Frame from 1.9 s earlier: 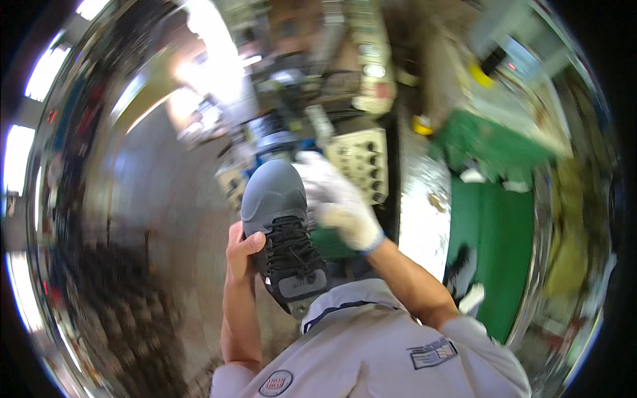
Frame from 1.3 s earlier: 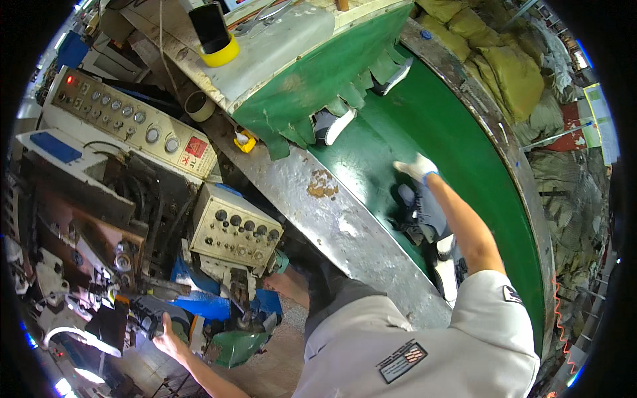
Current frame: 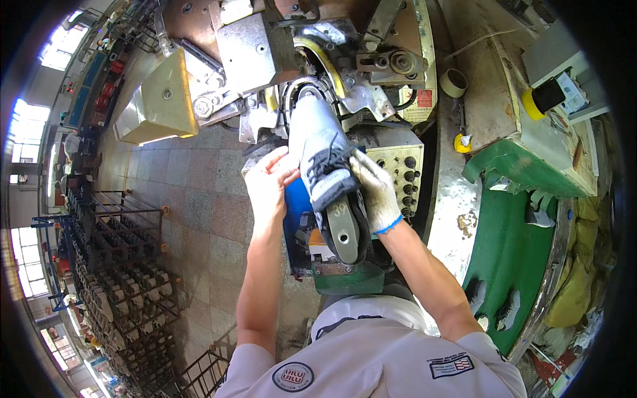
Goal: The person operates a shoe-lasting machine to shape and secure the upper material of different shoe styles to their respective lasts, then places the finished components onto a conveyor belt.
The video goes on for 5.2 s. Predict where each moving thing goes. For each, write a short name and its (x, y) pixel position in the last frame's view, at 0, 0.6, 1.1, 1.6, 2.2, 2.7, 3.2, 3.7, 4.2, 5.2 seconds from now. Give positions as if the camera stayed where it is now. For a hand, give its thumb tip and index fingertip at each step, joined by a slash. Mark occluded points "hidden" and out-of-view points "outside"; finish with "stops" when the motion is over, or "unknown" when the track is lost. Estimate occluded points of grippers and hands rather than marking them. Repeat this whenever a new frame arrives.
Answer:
grey laced shoe on a last: hidden hidden hidden (309, 227) (286, 270) (488, 279) (458, 308) (458, 308) hidden hidden
grey laced shoe on a last: (325, 169) (314, 146) (319, 151) (318, 166) (318, 166) (306, 179) hidden hidden hidden hidden
grey laced shoe on a last: (540, 210) (540, 210) (540, 210) (540, 210) (540, 210) (540, 210) (536, 221) (484, 237) (357, 205) (325, 175)
left hand: (291, 165)/(286, 149) (289, 144)/(311, 146) (296, 150)/(321, 151) (345, 225)/(342, 219) (259, 266)/(265, 252) (300, 187)/(273, 176) (273, 185)/(259, 204) (362, 209)/(346, 196) (311, 179)/(307, 169) (299, 165)/(324, 164)
right hand: (352, 165)/(347, 154) (341, 138)/(331, 137) (348, 137)/(339, 144) (436, 215)/(425, 206) (365, 255)/(349, 207) (500, 254)/(498, 266) (531, 217)/(527, 220) (469, 243)/(461, 230) (378, 192)/(369, 175) (348, 156)/(338, 156)

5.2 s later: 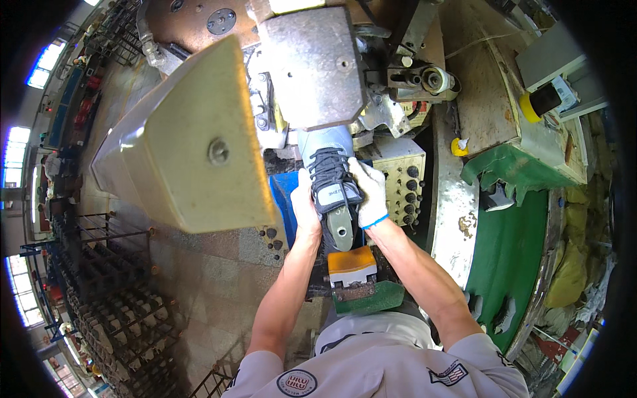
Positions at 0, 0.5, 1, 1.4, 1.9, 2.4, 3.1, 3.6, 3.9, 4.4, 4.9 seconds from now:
grey laced shoe on a last: hidden hidden (457, 317) (455, 316) (494, 317) hidden hidden hidden hidden hidden hidden
grey laced shoe on a last: hidden hidden (268, 289) (422, 272) (490, 314) (490, 314) hidden hidden hidden hidden hidden
grey laced shoe on a last: (331, 181) (330, 184) (330, 184) (330, 184) (330, 184) (330, 184) hidden hidden hidden hidden (321, 227)
grey laced shoe on a last: (496, 197) (496, 197) (496, 197) (496, 197) (496, 197) (486, 204) (355, 205) (325, 176) (327, 177) (337, 173) (339, 174)
left hand: (300, 171)/(325, 170) (331, 233)/(320, 223) (256, 285)/(246, 278) (419, 255)/(407, 227) (490, 313)/(481, 303) (433, 260)/(427, 256) (321, 195)/(312, 181) (293, 174)/(320, 174) (296, 172)/(320, 171) (302, 183)/(317, 179) (332, 253)/(319, 247)
right hand: (352, 161)/(341, 161) (445, 208)/(429, 194) (470, 304)/(480, 302) (441, 322)/(450, 317) (515, 294)/(517, 295) (489, 206)/(484, 203) (384, 192)/(368, 179) (348, 160)/(335, 155) (350, 161)/(337, 164) (374, 159)/(356, 165) (453, 221)/(437, 210)

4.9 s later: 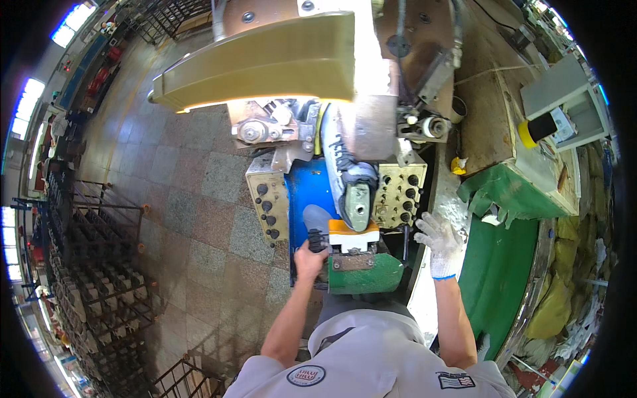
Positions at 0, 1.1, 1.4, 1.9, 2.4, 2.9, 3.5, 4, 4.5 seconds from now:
grey laced shoe on a last: (317, 227) hidden hidden (462, 299) (462, 299) (462, 299) (462, 299) hidden hidden
grey laced shoe on a last: (347, 167) (313, 171) (320, 171) (353, 221) hidden hidden hidden (308, 227) (285, 252)
grey laced shoe on a last: (491, 216) (481, 216) (481, 218) (399, 219) (341, 171) (334, 163) (338, 167) (335, 174) (335, 174)
left hand: (327, 249)/(314, 243) (316, 175)/(284, 168) (320, 184)/(300, 168) (359, 189)/(354, 177) (307, 160)/(298, 146) (313, 160)/(327, 155) (313, 163)/(332, 162) (321, 232)/(306, 229) (299, 264)/(282, 237)
right hand: (450, 224)/(436, 213) (478, 217)/(477, 229) (480, 218)/(473, 216) (411, 216)/(397, 209) (363, 163)/(354, 150) (357, 154)/(346, 150) (364, 155)/(353, 159) (438, 219)/(428, 212) (398, 240)/(384, 200)

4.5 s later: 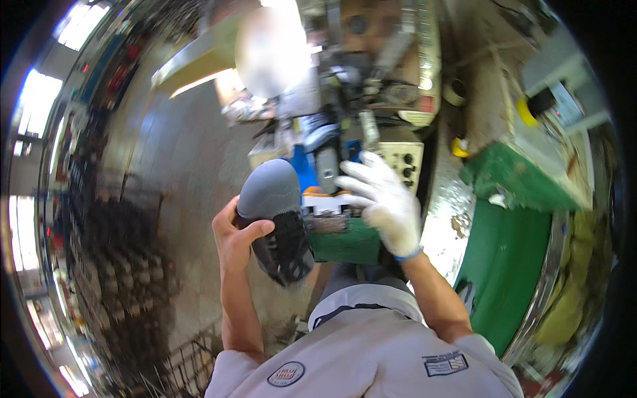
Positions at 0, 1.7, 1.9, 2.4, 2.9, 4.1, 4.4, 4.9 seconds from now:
grey laced shoe on a last: (276, 221) (463, 306) (463, 306) (463, 306) (463, 306) hidden hidden hidden
grey laced shoe on a last: (322, 147) hidden hidden hidden hidden (308, 218) (296, 239) (420, 249)
grey laced shoe on a last: hidden (410, 201) (359, 176) (320, 140) (321, 142) (319, 155) stops
left hand: (273, 220)/(262, 197) (376, 173)/(376, 169) (323, 160)/(321, 154) (301, 140)/(316, 140) (306, 145)/(324, 146) (315, 232)/(311, 231) (299, 256)/(292, 241) (291, 191)/(276, 180)
right hand: (368, 195)/(361, 161) (406, 206)/(402, 194) (380, 169)/(369, 162) (345, 130)/(339, 127) (350, 133)/(340, 140) (426, 212)/(417, 203) (415, 218)/(406, 207) (430, 218)/(416, 206)

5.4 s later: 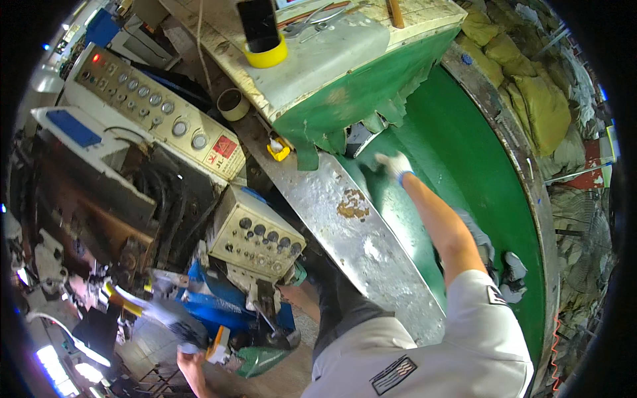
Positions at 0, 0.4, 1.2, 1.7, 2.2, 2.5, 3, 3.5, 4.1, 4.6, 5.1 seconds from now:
grey laced shoe on a last: (174, 323) (237, 312) (237, 312) hidden hidden hidden (245, 310) (199, 377) (445, 238) (451, 237) (451, 237)
grey laced shoe on a last: (359, 138) (368, 159) (178, 320) (162, 310) (163, 311) (167, 303) (170, 309) (170, 309) (173, 314) (168, 326) hidden
grey laced shoe on a last: hidden hidden hidden hidden hidden hidden hidden hidden hidden (356, 142) (246, 296)
left hand: (197, 351)/(193, 347) (205, 349)/(202, 346) (169, 312)/(165, 304) (161, 308)/(169, 299) (165, 309)/(176, 299) (171, 307)/(181, 295) (253, 317)/(233, 312) (193, 392)/(186, 377) (181, 319)/(170, 320) (191, 348)/(189, 350) (209, 291)/(214, 276)
right hand: (376, 156)/(395, 152) (374, 162)/(370, 157) (184, 306)/(183, 288) (170, 291)/(170, 290) (172, 286)/(172, 292) (179, 279)/(177, 277) (252, 281)/(254, 265) (193, 353)/(189, 327) (422, 208)/(434, 204) (362, 125)/(363, 128) (274, 273)/(265, 270)

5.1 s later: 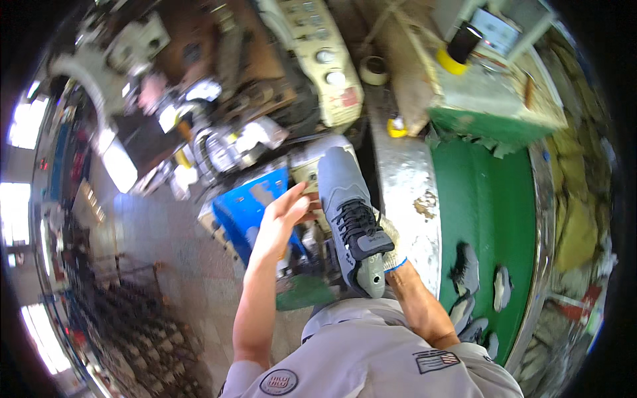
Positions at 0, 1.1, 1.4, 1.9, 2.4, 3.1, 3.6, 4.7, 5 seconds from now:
grey laced shoe on a last: hidden hidden hidden (260, 247) (273, 245) (357, 241) (466, 277) stops
grey laced shoe on a last: (353, 219) (219, 195) (227, 195) (229, 204) (229, 204) (229, 204) (230, 199) hidden hidden
left hand: (304, 198)/(308, 188) (213, 195)/(234, 189) (219, 197)/(239, 193) (253, 244)/(245, 242) (283, 260)/(267, 255) (234, 262)/(205, 248) (241, 216)/(226, 203) (291, 239)/(285, 230) (292, 239)/(281, 236)
right hand: (372, 214)/(360, 209) (248, 177)/(246, 171) (256, 179)/(250, 184) (329, 178)/(314, 172) (353, 204)/(350, 193) (375, 216)/(365, 206) (436, 236)/(441, 230) (416, 341)/(418, 342) (409, 268)/(407, 269)

